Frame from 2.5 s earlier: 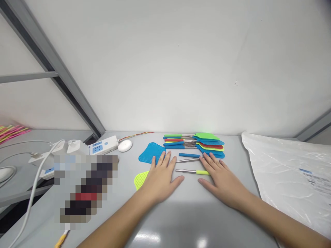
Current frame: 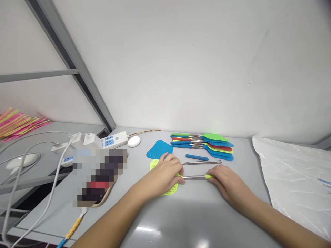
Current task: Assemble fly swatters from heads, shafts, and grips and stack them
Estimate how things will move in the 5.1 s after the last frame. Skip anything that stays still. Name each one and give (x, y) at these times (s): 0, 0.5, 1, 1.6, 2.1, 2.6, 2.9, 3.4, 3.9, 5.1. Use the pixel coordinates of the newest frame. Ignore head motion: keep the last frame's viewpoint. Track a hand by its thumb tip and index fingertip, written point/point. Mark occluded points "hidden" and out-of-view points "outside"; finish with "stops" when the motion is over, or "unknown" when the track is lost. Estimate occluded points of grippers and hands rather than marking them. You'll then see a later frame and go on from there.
lime green fly swatter head: (163, 178) (164, 180) (164, 187) (164, 180) (171, 158) (167, 148) (168, 147) (172, 148) (168, 145) (158, 143)
telescopic metal shaft with lime green grip: (204, 176) (205, 177) (205, 180) (205, 180) (211, 169) (209, 170) (208, 175) (210, 175) (207, 174) (195, 169)
left hand: (186, 181)/(182, 178) (188, 176)/(184, 177) (187, 168)/(178, 177) (191, 166)/(181, 177) (151, 139)/(156, 144) (177, 156)/(187, 157) (181, 155)/(189, 155) (187, 156)/(195, 160) (190, 157)/(195, 160) (172, 149)/(182, 154)
right hand: (211, 178)/(208, 178) (213, 180)/(207, 177) (212, 184)/(207, 179) (212, 183)/(206, 179) (217, 173)/(212, 169) (216, 177)/(209, 170) (213, 182)/(207, 178) (216, 182)/(212, 182) (211, 179)/(209, 178) (210, 183)/(205, 179)

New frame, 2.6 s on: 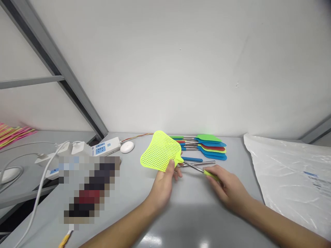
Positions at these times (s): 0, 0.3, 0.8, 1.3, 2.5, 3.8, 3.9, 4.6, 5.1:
lime green fly swatter head: (161, 152) (163, 151) (167, 152) (163, 149) (152, 147) (156, 147) (155, 148) (151, 148) (155, 152)
telescopic metal shaft with lime green grip: (203, 172) (202, 177) (204, 177) (201, 177) (190, 172) (193, 172) (193, 172) (191, 172) (195, 169)
left hand: (171, 160)/(181, 160) (174, 159)/(183, 158) (181, 159)/(190, 163) (184, 161)/(189, 162) (165, 153)/(176, 157) (179, 158)/(190, 163) (177, 158)/(189, 162) (173, 157)/(183, 157) (186, 167)/(192, 178)
right hand: (210, 178)/(203, 172) (208, 184)/(201, 180) (210, 183)/(206, 183) (206, 181)/(203, 179) (205, 185)/(200, 181) (206, 183)/(203, 181) (205, 184)/(203, 183) (205, 185)/(202, 183) (209, 179)/(205, 177)

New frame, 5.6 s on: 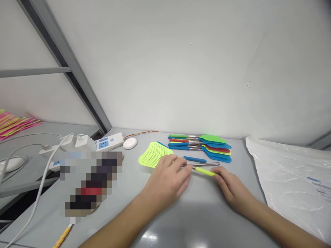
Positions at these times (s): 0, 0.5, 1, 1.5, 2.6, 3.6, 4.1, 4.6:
lime green fly swatter head: (156, 156) (150, 177) (156, 178) (156, 178) (156, 178) (156, 178) (156, 178) (157, 190)
telescopic metal shaft with lime green grip: (196, 169) (193, 178) (196, 179) (196, 179) (196, 179) (196, 179) (196, 179) (202, 201)
left hand: (189, 178)/(193, 169) (189, 185)/(186, 159) (191, 187)/(186, 160) (187, 187)/(182, 162) (170, 197)/(166, 176) (165, 200)/(156, 172) (166, 208)/(168, 184) (184, 211)/(188, 205)
right hand: (215, 176)/(209, 175) (212, 179)/(208, 181) (208, 185)/(202, 177) (209, 186)/(200, 177) (239, 176)/(238, 160) (216, 204)/(231, 180) (211, 209)/(209, 184) (210, 211)/(211, 212)

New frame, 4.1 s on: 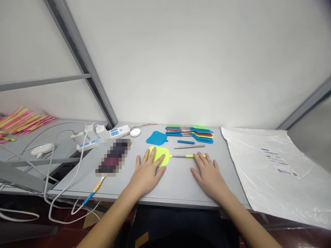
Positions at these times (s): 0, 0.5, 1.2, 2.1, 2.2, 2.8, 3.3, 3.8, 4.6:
lime green fly swatter head: (159, 156) (158, 162) (153, 163) (151, 160) (146, 157) (143, 162) (139, 171) (141, 177) (140, 169)
telescopic metal shaft with lime green grip: (187, 156) (190, 169) (186, 171) (186, 171) (184, 169) (188, 170) (186, 174) stops
left hand: (164, 168)/(166, 156) (176, 169)/(179, 167) (170, 167)/(174, 167) (164, 166)/(170, 165) (159, 164)/(165, 162) (175, 169)/(178, 168) (182, 176)/(178, 176) (185, 178)/(179, 176) (177, 175)/(179, 177)
right hand: (194, 168)/(194, 156) (194, 170)/(195, 171) (193, 171)/(193, 173) (192, 173)/(195, 178) (194, 173)/(196, 177) (194, 172)/(199, 177) (193, 176)/(199, 179) (198, 177)/(204, 179) (186, 174)/(189, 178)

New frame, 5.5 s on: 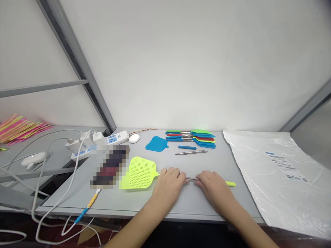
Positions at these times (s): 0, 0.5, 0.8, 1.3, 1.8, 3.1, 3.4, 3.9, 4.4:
lime green fly swatter head: (140, 174) (136, 169) (131, 165) (123, 162) (116, 159) (86, 148) (86, 138) (73, 144) (68, 129)
telescopic metal shaft with lime green grip: (194, 179) (192, 180) (190, 179) (189, 176) (185, 175) (171, 168) (170, 165) (164, 166) (162, 161)
left hand: (186, 180)/(182, 182) (189, 180)/(188, 184) (187, 177)/(183, 181) (185, 176)/(182, 178) (179, 175)/(181, 178) (184, 173)/(183, 175) (175, 167)/(179, 170) (187, 171)/(188, 173) (181, 167)/(186, 171)
right hand: (196, 180)/(198, 183) (194, 181)/(197, 186) (195, 180)/(197, 183) (197, 178)/(199, 183) (197, 179)/(198, 181) (200, 177)/(200, 180) (201, 176)/(201, 179) (203, 175)/(203, 179) (203, 177)/(210, 182)

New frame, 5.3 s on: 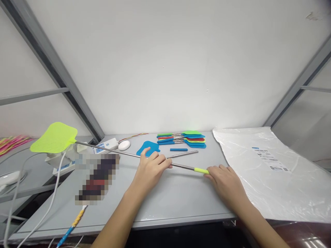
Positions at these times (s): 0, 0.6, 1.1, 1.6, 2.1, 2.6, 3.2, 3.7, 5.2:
lime green fly swatter head: (55, 138) (73, 148) (66, 151) (78, 150) (68, 155) (81, 146) (97, 161) (96, 155) (97, 149)
telescopic metal shaft with lime green grip: (153, 160) (170, 161) (174, 163) (185, 164) (190, 166) (197, 162) (220, 165) (200, 162) (209, 172)
left hand: (166, 162)/(169, 165) (169, 160)/(168, 160) (158, 163)/(157, 165) (165, 161)/(163, 164) (159, 164)/(157, 167) (154, 155)/(154, 156) (153, 162)/(154, 162) (148, 159)/(149, 158) (123, 159)/(125, 156)
right hand: (207, 173)/(211, 177) (213, 169)/(215, 169) (214, 170)/(219, 175) (203, 167)/(208, 171) (213, 170)/(219, 176) (221, 167)/(225, 170) (203, 165)/(204, 168) (203, 162)/(201, 164) (202, 170)/(204, 167)

